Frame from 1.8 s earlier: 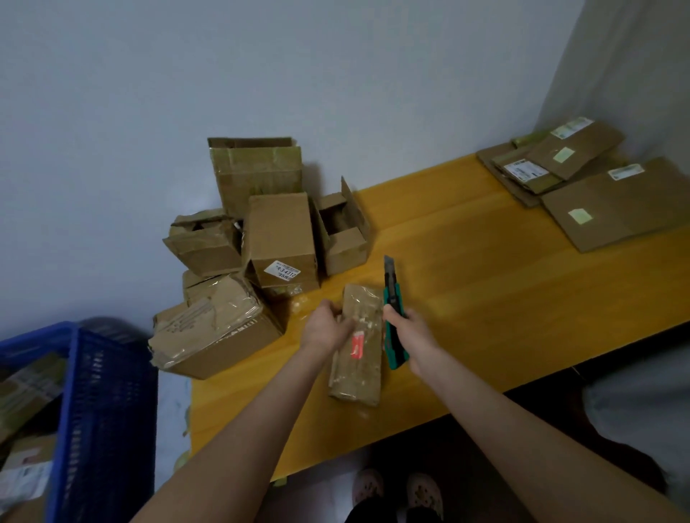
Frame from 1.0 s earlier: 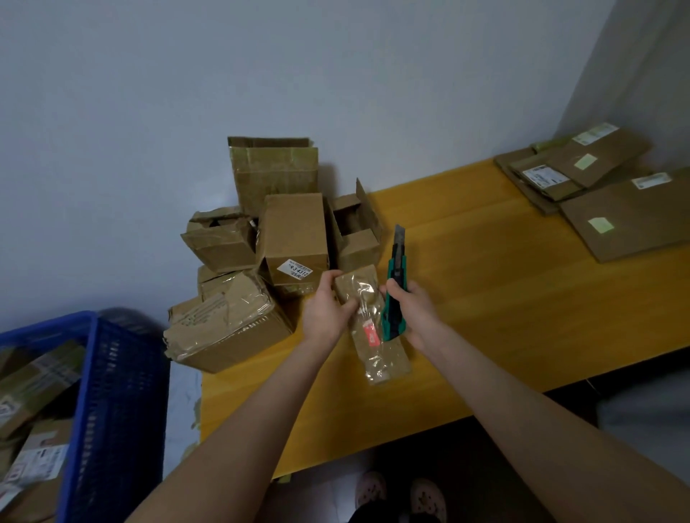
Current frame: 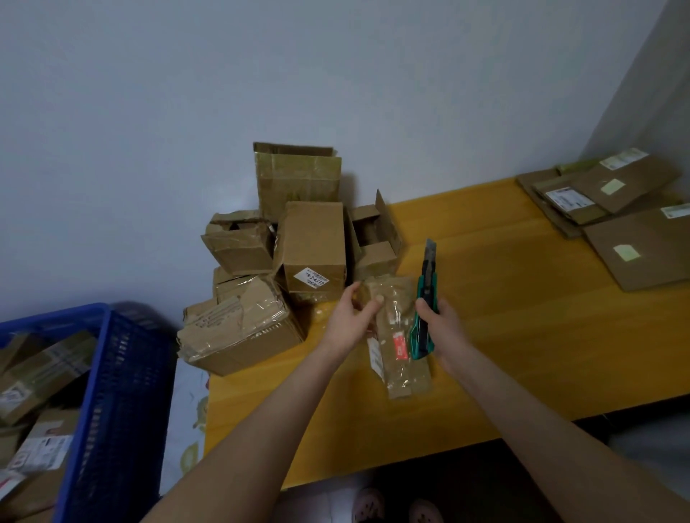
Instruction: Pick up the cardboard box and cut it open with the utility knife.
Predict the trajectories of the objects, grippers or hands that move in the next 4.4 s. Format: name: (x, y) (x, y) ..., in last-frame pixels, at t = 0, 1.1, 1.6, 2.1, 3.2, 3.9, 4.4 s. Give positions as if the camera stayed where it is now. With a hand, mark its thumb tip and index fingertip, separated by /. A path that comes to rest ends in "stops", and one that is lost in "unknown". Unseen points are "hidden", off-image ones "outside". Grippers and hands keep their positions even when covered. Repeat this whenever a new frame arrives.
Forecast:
small taped cardboard box with red sticker: (397, 338) (388, 342) (390, 337) (395, 340) (400, 320) (398, 327) (385, 334)
green utility knife: (426, 300) (428, 306) (422, 310) (431, 313) (425, 310) (425, 327) (420, 306)
left hand: (380, 296)/(366, 283) (381, 301)/(369, 282) (383, 322)/(372, 312) (375, 319)/(368, 315) (398, 331)/(378, 315) (390, 328)/(377, 315) (370, 355)/(351, 303)
right hand: (415, 299)/(415, 297) (412, 309)/(419, 301) (405, 317)/(411, 303) (413, 320)/(417, 308) (423, 317)/(429, 297) (415, 317)/(422, 310) (414, 301)/(415, 300)

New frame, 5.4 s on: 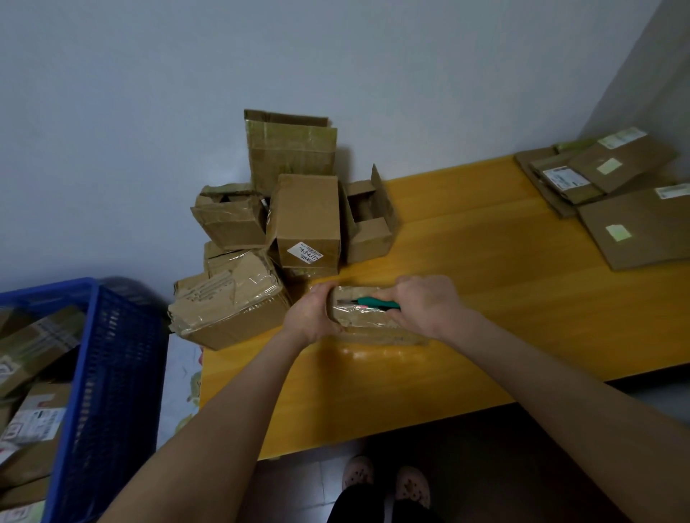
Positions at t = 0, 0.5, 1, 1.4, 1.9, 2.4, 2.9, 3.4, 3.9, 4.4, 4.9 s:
small taped cardboard box with red sticker: (373, 315) (380, 313) (372, 315) (371, 317) (376, 314) (376, 313) (363, 293) (380, 298) (380, 299) (382, 306) (383, 306)
green utility knife: (388, 305) (408, 301) (387, 304) (383, 309) (401, 308) (435, 303) (437, 270) (426, 295) (425, 291) (421, 277) (421, 277)
left hand: (343, 333)/(336, 282) (342, 329)/(336, 280) (336, 324)/(333, 275) (335, 325)/(328, 278) (333, 325)/(332, 278) (332, 324)/(330, 282) (340, 327)/(311, 287) (380, 283)/(350, 271) (378, 287)/(361, 287) (386, 291)/(369, 297) (377, 290)/(367, 291)
right hand: (381, 301)/(364, 282) (402, 295)/(387, 283) (379, 299)/(357, 279) (377, 303)/(355, 293) (410, 295)/(385, 298) (446, 292)/(427, 292) (435, 277)/(430, 257) (418, 276)/(414, 288) (406, 282)/(412, 290) (381, 283)/(386, 296) (383, 288)/(384, 299)

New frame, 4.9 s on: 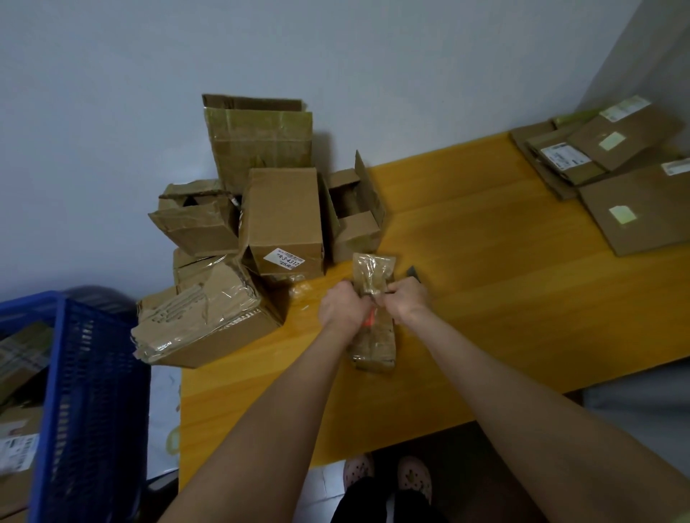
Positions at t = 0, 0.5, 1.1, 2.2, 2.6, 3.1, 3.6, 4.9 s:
small taped cardboard box with red sticker: (374, 312) (374, 332) (367, 333) (369, 315) (376, 302) (383, 292) stops
green utility knife: (415, 278) (415, 278) (415, 278) (404, 297) (414, 313) (408, 310) (413, 302) (401, 306)
left hand: (366, 295)/(355, 296) (354, 295)/(336, 269) (332, 351)/(330, 291) (337, 314)/(345, 255) (378, 294)/(355, 279) (368, 290)/(358, 283) (360, 297)/(355, 303) (365, 296)/(360, 296)
right hand: (373, 293)/(375, 304) (354, 359)/(386, 287) (383, 279)/(385, 279) (397, 302)/(402, 300) (405, 302)/(406, 308) (406, 301)/(402, 303) (402, 294)/(404, 298) (398, 313)/(402, 281)

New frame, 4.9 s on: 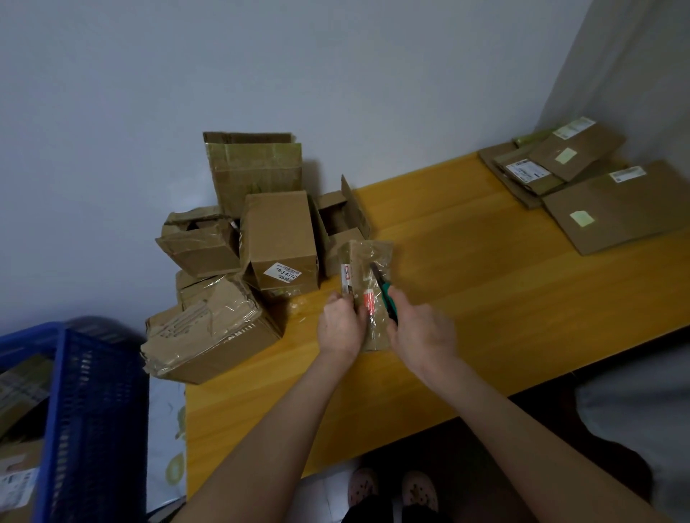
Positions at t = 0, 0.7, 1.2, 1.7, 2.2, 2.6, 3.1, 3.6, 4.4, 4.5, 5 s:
small taped cardboard box with red sticker: (369, 295) (366, 296) (367, 293) (363, 294) (361, 294) (362, 297) (365, 301) (368, 310) (366, 305) (368, 305) (370, 297)
green utility knife: (389, 304) (385, 339) (390, 349) (391, 354) (419, 305) (413, 304) (420, 357) stops
left hand: (358, 301)/(353, 302) (353, 305)/(352, 313) (358, 304)/(355, 313) (350, 303)/(350, 313) (346, 301)/(345, 309) (348, 304)/(344, 311) (358, 300)/(349, 305) (349, 304)/(346, 311) (347, 287)/(334, 276) (346, 282)/(346, 288) (352, 280)/(344, 266)
right hand: (388, 312)/(389, 283) (374, 325)/(378, 309) (377, 330)/(382, 312) (377, 339)/(381, 322) (407, 293)/(420, 281) (412, 305)/(420, 300) (364, 301)/(372, 303) (386, 309)/(381, 314) (381, 297)/(381, 301) (385, 297)/(384, 301) (383, 289)/(384, 290)

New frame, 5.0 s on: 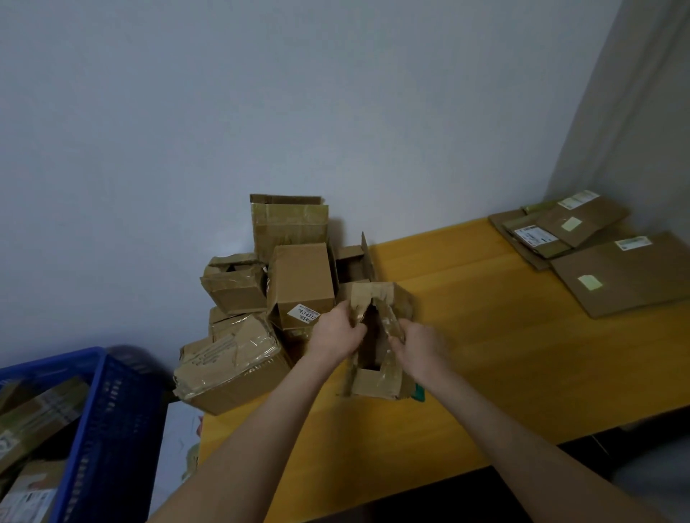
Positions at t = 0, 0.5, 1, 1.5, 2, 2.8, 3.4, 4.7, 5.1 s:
small taped cardboard box with red sticker: (377, 340) (391, 352) (383, 362) (381, 366) (387, 375) (370, 375) (379, 382) (373, 359) (360, 366)
left hand: (362, 322)/(356, 310) (376, 318)/(364, 310) (353, 317)/(355, 325) (361, 324)/(355, 314) (355, 321)/(364, 323) (353, 321)/(351, 324) (354, 318)/(353, 331) (365, 312)/(357, 327) (359, 316)/(357, 324)
right hand: (390, 333)/(391, 335) (394, 323)/(410, 269) (377, 320)/(385, 290) (380, 332)/(387, 305) (384, 334)/(379, 308) (367, 324)/(373, 307) (385, 320)/(381, 323) (394, 309)/(398, 299) (399, 319)/(398, 330)

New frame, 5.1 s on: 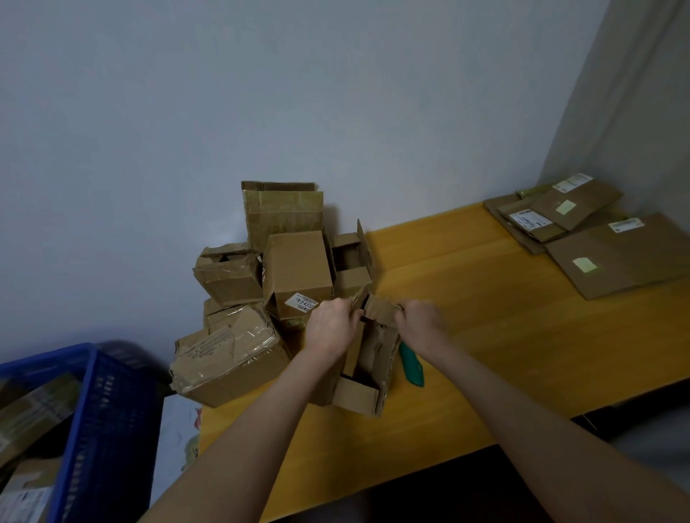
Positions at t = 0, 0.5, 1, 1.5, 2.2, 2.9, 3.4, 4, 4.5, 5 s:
small taped cardboard box with red sticker: (361, 354) (342, 363) (331, 347) (331, 349) (333, 355) (336, 356) (350, 349) (359, 360) (358, 339) (359, 338)
green utility knife: (409, 358) (409, 358) (409, 358) (407, 324) (433, 373) (428, 375) (411, 327) (397, 312) (397, 312) hidden
left hand: (360, 304)/(357, 312) (357, 321)/(347, 320) (367, 356)/(359, 335) (364, 355)/(362, 351) (371, 357)/(368, 356) (374, 350)/(373, 352) (370, 329)/(371, 313) (352, 322)/(352, 326) (343, 297)/(338, 273) (322, 297)/(326, 297)
right hand: (399, 306)/(398, 317) (384, 329)/(385, 312) (379, 322)/(373, 324) (404, 350)/(412, 340) (426, 396)/(417, 372) (427, 395)/(420, 376) (411, 350)/(424, 326) (390, 321)/(401, 318) (380, 284)/(379, 294) (348, 326)/(378, 297)

